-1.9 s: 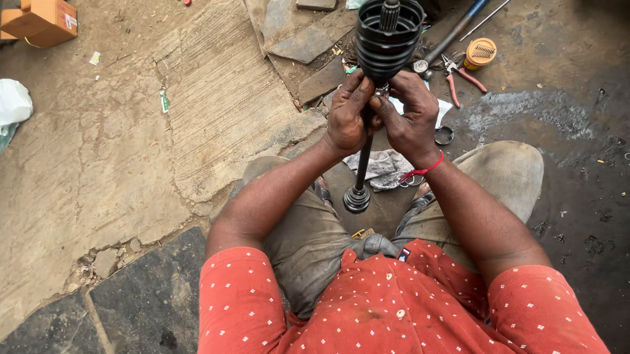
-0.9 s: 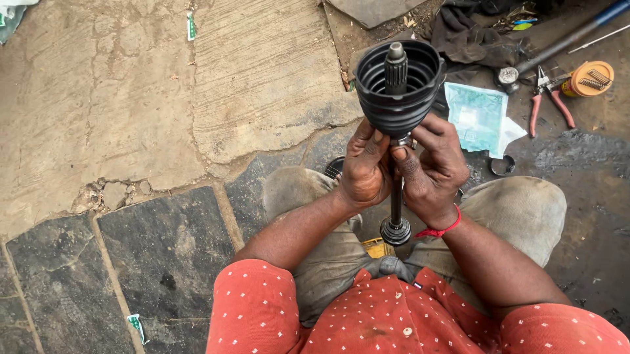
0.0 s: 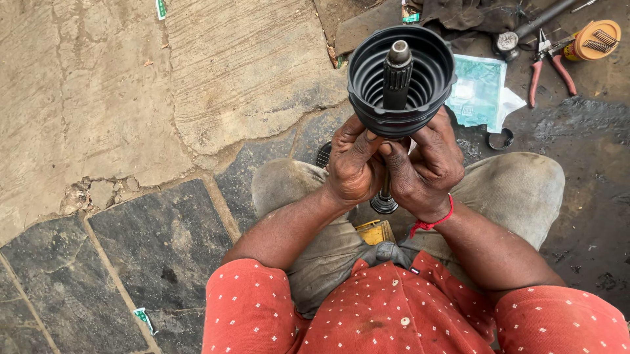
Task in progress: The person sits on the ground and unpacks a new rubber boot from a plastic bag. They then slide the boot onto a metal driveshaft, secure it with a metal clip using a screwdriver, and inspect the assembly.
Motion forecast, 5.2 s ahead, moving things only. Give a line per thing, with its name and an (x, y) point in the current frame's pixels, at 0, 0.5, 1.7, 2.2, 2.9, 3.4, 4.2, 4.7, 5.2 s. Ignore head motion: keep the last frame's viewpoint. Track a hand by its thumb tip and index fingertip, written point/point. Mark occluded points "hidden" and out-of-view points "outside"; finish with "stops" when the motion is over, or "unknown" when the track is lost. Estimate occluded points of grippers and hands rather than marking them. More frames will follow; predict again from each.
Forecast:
black ribbed rubber boot: (401, 84) (414, 85) (451, 93) (439, 79) (473, 143) (484, 137) (483, 109) hidden hidden
metal driveshaft: (386, 182) (391, 189) (381, 187) (336, 198) (354, 162) (365, 152) (435, 124) (414, 128) (393, 133)
small metal clamp ring: (400, 148) (405, 149) hidden hidden (458, 144) hidden hidden hidden hidden
left hand: (373, 132)/(386, 121) (378, 133)/(394, 122) (398, 141)/(417, 103) (413, 118)/(418, 82) (445, 156)/(457, 122) (477, 146)/(475, 129) (437, 132)/(449, 90) unknown
right hand: (382, 140)/(396, 114) (393, 156)/(417, 129) (436, 143)/(413, 138) (458, 134)/(514, 55) (482, 139)/(485, 134) (495, 120)/(504, 129) (491, 81)/(493, 100) unknown

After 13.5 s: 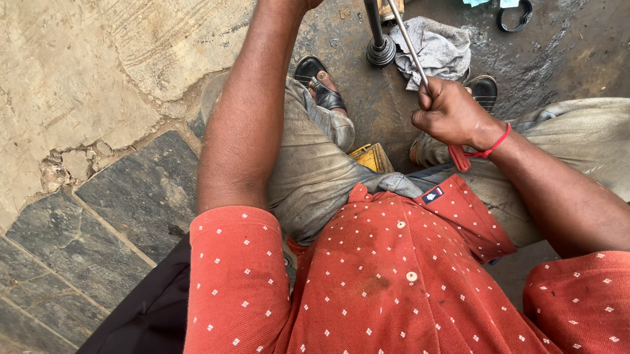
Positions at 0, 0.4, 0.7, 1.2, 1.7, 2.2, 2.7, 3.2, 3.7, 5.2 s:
metal driveshaft: hidden hidden hidden hidden hidden (379, 56) (377, 51) (376, 21) (370, 16) outside
small metal clamp ring: hidden hidden hidden hidden hidden hidden outside hidden hidden (349, 14)
red-handled screwdriver: (428, 87) (420, 124) (448, 158) (440, 148) stops
right hand: (414, 116)/(434, 108) (410, 123)/(429, 108) (401, 60)/(412, 53) (383, 34)/(392, 27) (372, 12)/(382, 1) outside outside outside outside (347, 27)/outside

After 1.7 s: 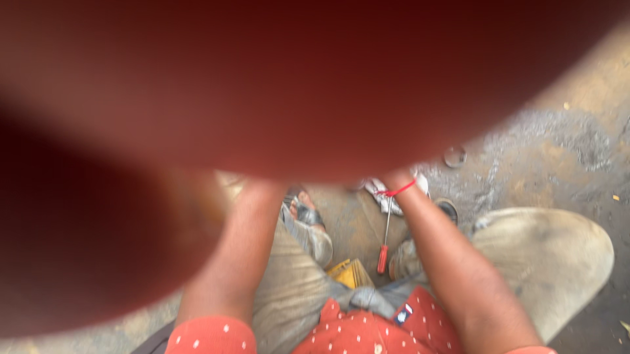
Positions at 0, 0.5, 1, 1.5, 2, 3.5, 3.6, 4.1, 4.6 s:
black ribbed rubber boot: hidden hidden (353, 79) (355, 85) (340, 79) (293, 86) (294, 83) (300, 69) (304, 69)
metal driveshaft: hidden (351, 167) (346, 163) (344, 145) (340, 142) (317, 125) (317, 124) (317, 113) (320, 114)
small metal clamp ring: hidden hidden (355, 115) hidden hidden (333, 138) stops
left hand: (306, 104)/(314, 109) (343, 73)/(348, 72) (354, 55)/(361, 52) (356, 64)/(363, 64) (338, 63)/(345, 64) (287, 73)/(295, 65) (288, 69)/(295, 62) (287, 44)/(288, 53) (288, 45)/(288, 57)
right hand: (350, 138)/(357, 131) (342, 119)/(350, 109) (329, 107)/(347, 97) (331, 111)/(344, 97) (331, 118)/(337, 94) (331, 146)/(328, 118) (332, 145)/(328, 120) (331, 140)/(330, 119) (319, 145)/(331, 117)

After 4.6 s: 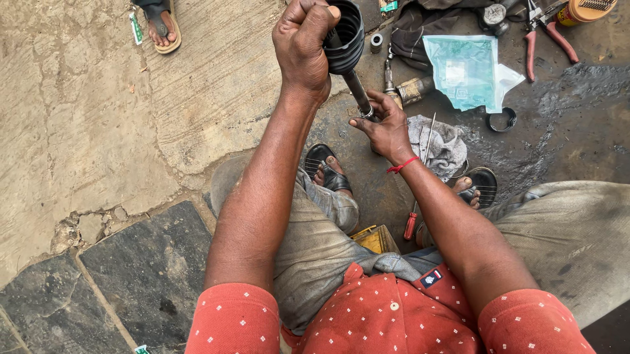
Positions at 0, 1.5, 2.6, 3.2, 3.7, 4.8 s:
black ribbed rubber boot: (345, 41) (365, 49) (377, 58) (451, 62) (471, 81) outside
metal driveshaft: (357, 91) (393, 144) (386, 96) (398, 153) (483, 62) (500, 157)
small metal clamp ring: (366, 113) (369, 84) hidden hidden hidden hidden
left hand: (329, 13)/(328, 27) (362, 21)/(365, 4) (375, 32)/(387, 12) (426, 140)/(425, 84) (474, 105)/(471, 71) (505, 179)/(497, 161)
right hand: (350, 124)/(364, 96) (354, 93)/(366, 61) (351, 92)/(362, 76) (421, 102)/(420, 80) (430, 92)/(514, 39) outside

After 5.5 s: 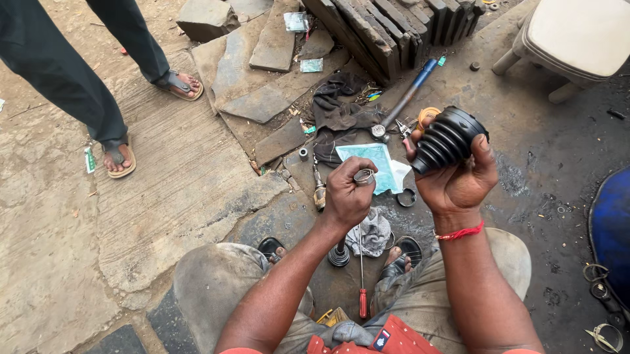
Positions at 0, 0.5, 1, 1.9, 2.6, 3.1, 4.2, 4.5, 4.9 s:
black ribbed rubber boot: (448, 141) (421, 162) (425, 179) (427, 206) (424, 209) (428, 195) (435, 182) (415, 161) (413, 191)
metal driveshaft: (341, 246) (339, 255) (336, 257) hidden hidden hidden (415, 198) (410, 189) (342, 244)
small metal clamp ring: (363, 177) (386, 190) (382, 179) (389, 202) (391, 194) (396, 187) (409, 190) hidden hidden
left hand: (369, 177)/(373, 171) (392, 190)/(387, 183) (382, 191)/(389, 168) (395, 219)/(393, 185) (392, 203)/(392, 177) (398, 209)/(389, 168) (430, 210)/(428, 199) (431, 194)/(419, 191) (434, 208)/(428, 184)
right hand: (484, 140)/(440, 118) (422, 180)/(439, 134) (413, 203)/(454, 145) (423, 228)/(423, 185) (393, 220)/(431, 188) (414, 203)/(430, 174) (437, 209)/(414, 169) (401, 188)/(415, 149) (413, 217)/(405, 176)

